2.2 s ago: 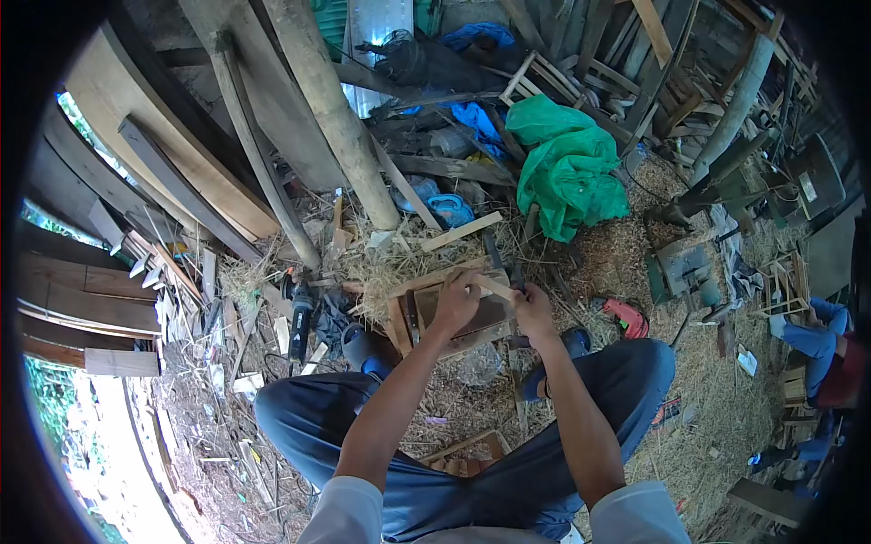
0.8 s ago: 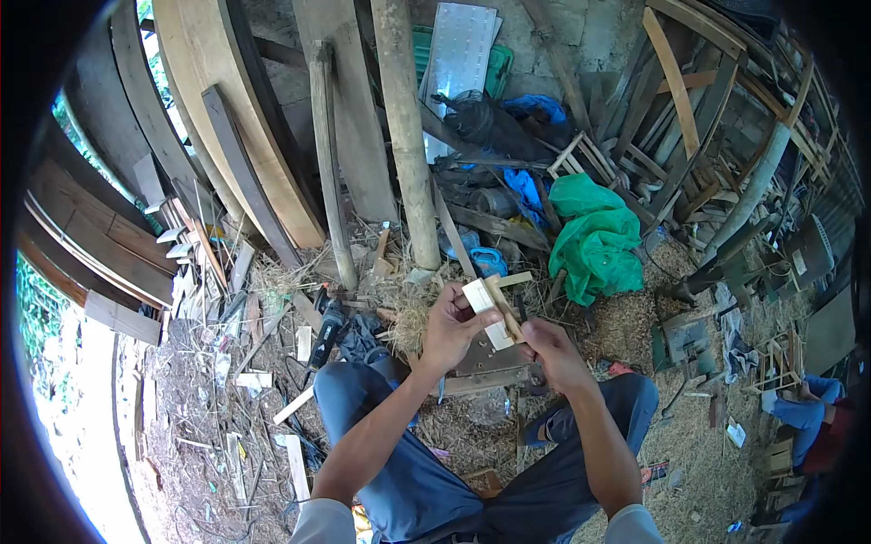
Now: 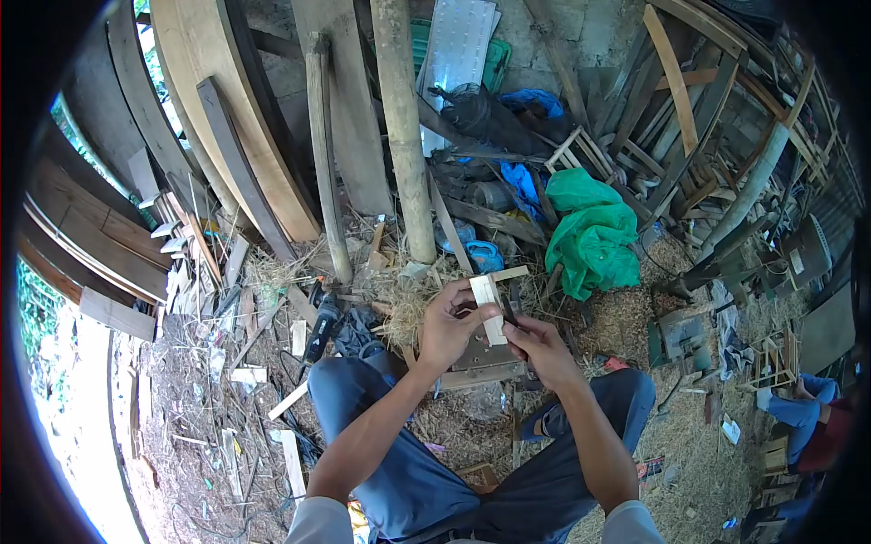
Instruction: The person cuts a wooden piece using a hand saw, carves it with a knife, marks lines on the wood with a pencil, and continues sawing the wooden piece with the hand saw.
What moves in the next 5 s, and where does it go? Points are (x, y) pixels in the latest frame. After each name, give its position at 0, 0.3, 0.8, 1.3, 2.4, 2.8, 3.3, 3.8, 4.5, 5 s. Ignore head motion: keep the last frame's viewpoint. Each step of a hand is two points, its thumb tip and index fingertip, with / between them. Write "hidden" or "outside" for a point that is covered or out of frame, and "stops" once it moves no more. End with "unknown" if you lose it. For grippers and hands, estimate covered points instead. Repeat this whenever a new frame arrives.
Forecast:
flat pale wooden block: (489, 310) (483, 309) (492, 341) (512, 293) (514, 293) (514, 292) (515, 290) (516, 302) (511, 295) (485, 291)
narrow wooden strip: (499, 306) (490, 305) (501, 346) (512, 304) (508, 305) (509, 303) (511, 302) (515, 310) (507, 307) (479, 299)
thin black marking tool: (510, 318) (508, 325) (536, 312) (576, 298) (579, 332) (581, 331) (588, 332) (589, 327) (580, 312) (554, 317)
left hand: (493, 307)/(481, 286) (487, 305)/(484, 288) (510, 340)/(520, 308) (492, 312)/(487, 280) (472, 307)/(467, 288) (470, 307)/(465, 301) (474, 308)/(470, 302) (472, 309)/(474, 299) (477, 308)/(473, 288) (491, 307)/(486, 291)
right hand: (505, 330)/(496, 327) (496, 335)/(495, 324) (520, 323)/(517, 310) (545, 301)/(548, 289) (540, 314)/(547, 308) (543, 313)/(549, 304) (546, 312)/(552, 302) (545, 313)/(549, 294) (539, 310)/(543, 294) (541, 303)/(533, 296)

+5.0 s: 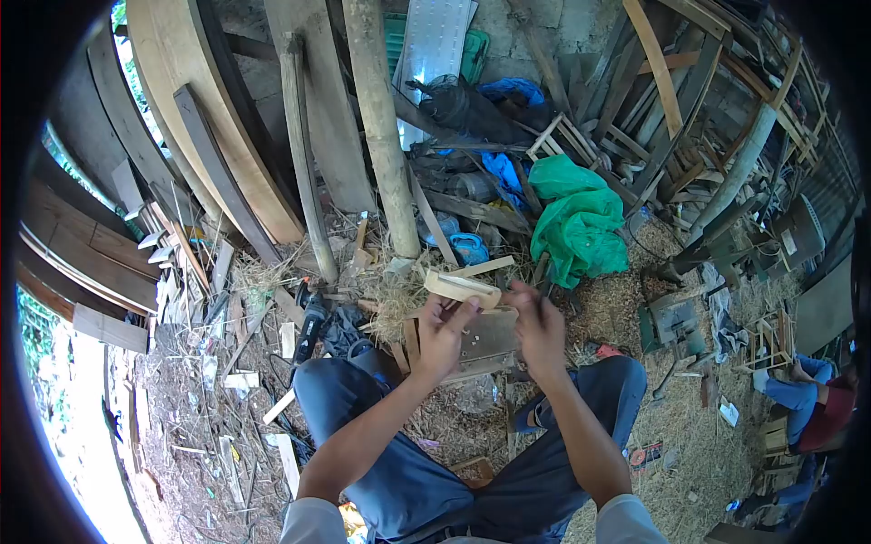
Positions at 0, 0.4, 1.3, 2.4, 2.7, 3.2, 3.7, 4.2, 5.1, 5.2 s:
flat pale wooden block: (464, 284) (462, 286) (467, 292) (466, 294) (457, 284) (460, 297) (445, 314) (452, 301) stops
narrow wooden strip: (459, 292) (454, 294) (459, 302) (460, 304) (450, 291) (461, 304) (465, 320) (465, 310) (441, 307) (437, 310)
thin black marking tool: (536, 307) (559, 313) (544, 329) (551, 335) (558, 338) (543, 347) (550, 371) (546, 362) (479, 302) (468, 306)
left hand: (470, 300)/(466, 284) (469, 304)/(462, 281) (479, 314)/(470, 293) (478, 319)/(469, 292) (465, 300)/(457, 279) (478, 312)/(471, 289) (465, 322)/(455, 302) (467, 314)/(461, 296) (454, 305)/(456, 296) (449, 308)/(449, 301)
right hand: (522, 294)/(514, 287) (533, 303)/(526, 298) (513, 312)/(514, 307) (514, 316)/(519, 309) (522, 320)/(528, 315) (512, 323)/(516, 318) (518, 342)/(521, 339) (509, 331)/(514, 327) (472, 319)/(478, 315) (460, 325)/(470, 318)

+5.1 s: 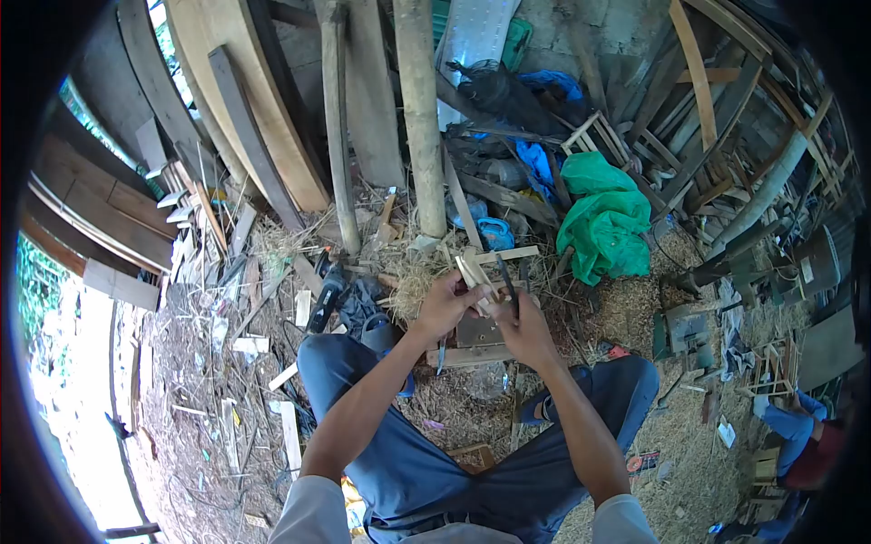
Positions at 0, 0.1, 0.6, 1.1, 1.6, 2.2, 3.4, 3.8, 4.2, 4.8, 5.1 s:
flat pale wooden block: (478, 283) (473, 284) (442, 323) (438, 314) (478, 312) (491, 315) (539, 321) stops
narrow wooden strip: (470, 287) (464, 290) (421, 325) (435, 325) (450, 324) stops
thin black marking tool: (509, 286) (497, 289) (432, 335) (438, 358) hidden hidden hidden hidden hidden hidden hidden
hand saw with dark handle: (539, 275) (539, 275) (539, 275) (539, 275) (539, 275) (539, 275) (598, 299) (591, 289) (579, 287) (577, 260) (576, 260)
left hand: (484, 286)/(486, 278) (478, 289)/(478, 282) (427, 333)/(426, 339) (437, 321)/(435, 323) (479, 314)/(472, 305) (531, 381)/(530, 380) (538, 312)/(542, 298) (539, 312)/(534, 294) stops
right hand: (500, 302)/(506, 299) (487, 307)/(497, 301) (443, 343)/(452, 337) (442, 338)/(452, 322) (551, 315)/(552, 312) (527, 376)/(528, 360) (598, 333)/(599, 345) (593, 326)/(595, 341) (582, 328)/(588, 338) (581, 277)/(587, 266) (581, 272)/(585, 267)

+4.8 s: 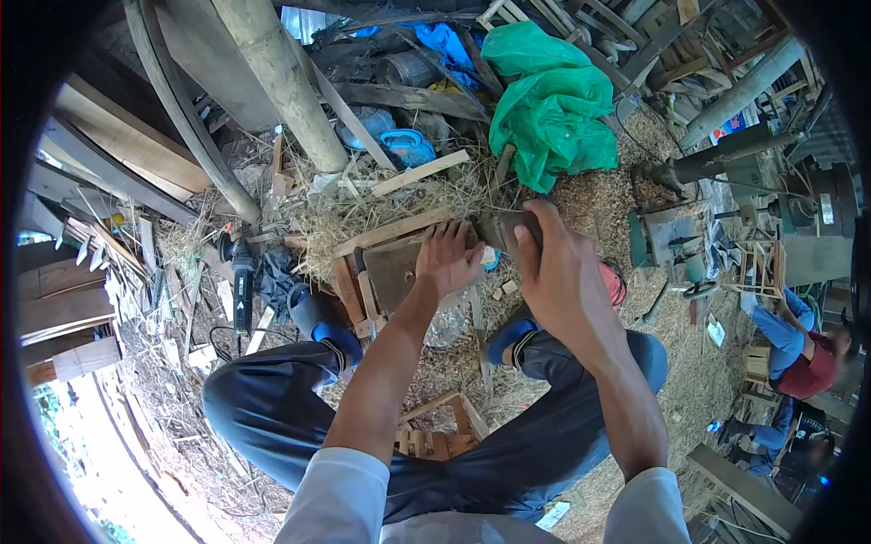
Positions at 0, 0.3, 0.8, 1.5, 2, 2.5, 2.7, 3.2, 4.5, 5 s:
hand saw with dark handle: (506, 231) (505, 228) (503, 240) (486, 240) (494, 235) (485, 237) (488, 241) (483, 231) (480, 237) (496, 224)
right hand: (522, 237)/(532, 213) (522, 228)/(529, 212) (523, 237)/(526, 217) (504, 240)/(509, 219) (515, 240)/(522, 221) (503, 239)/(510, 221) (505, 244)/(513, 228) (494, 219)/(507, 210) (498, 230)/(507, 218) (521, 231)/(527, 213)

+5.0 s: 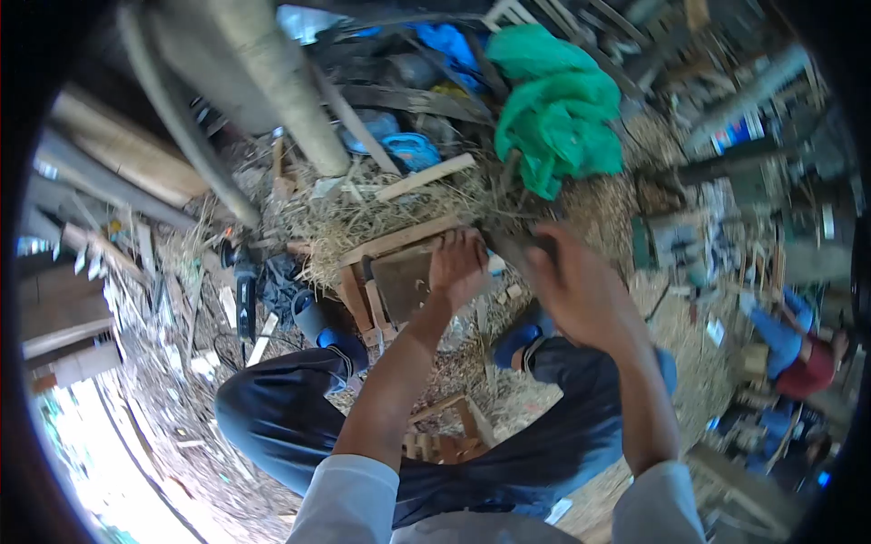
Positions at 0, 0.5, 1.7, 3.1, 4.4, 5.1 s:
hand saw with dark handle: (516, 248) (512, 244) (505, 261) (505, 267) (512, 261) (537, 282)
right hand: (538, 253)/(543, 233) (520, 249)/(529, 235) (527, 272)/(531, 244) (523, 289)/(531, 259) (546, 280)/(552, 251) (580, 307)/(581, 287)

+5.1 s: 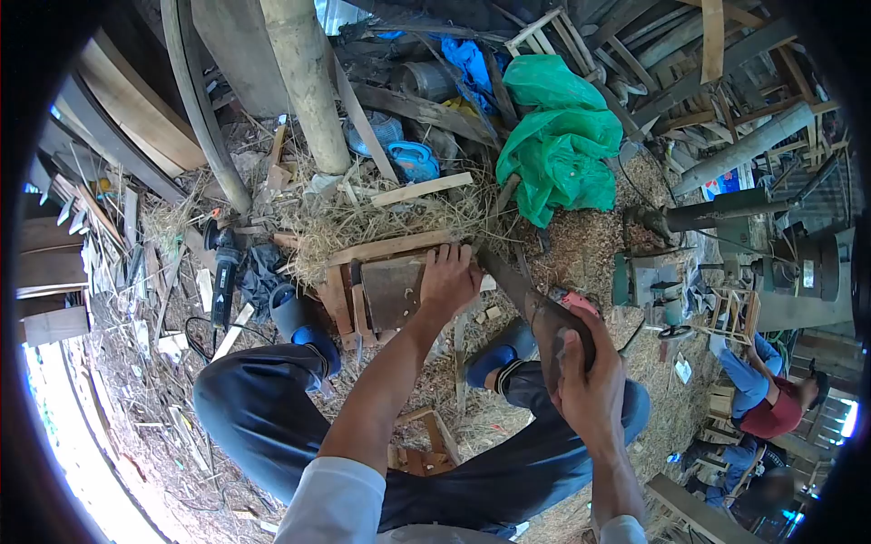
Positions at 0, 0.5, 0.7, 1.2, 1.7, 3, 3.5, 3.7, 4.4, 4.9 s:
hand saw with dark handle: (535, 306) (531, 306) (521, 274) (499, 266) (517, 294) (494, 271) (502, 274) (502, 280) (500, 266) (504, 259)
right hand: (574, 334)/(575, 315) (557, 333)/(564, 309) (541, 285)/(548, 263) (505, 280)/(515, 259) (533, 316)/(544, 284) (502, 312)/(512, 289) (514, 284)/(521, 268) (514, 321)/(527, 300) (507, 290)/(512, 273) (523, 269)/(532, 251)

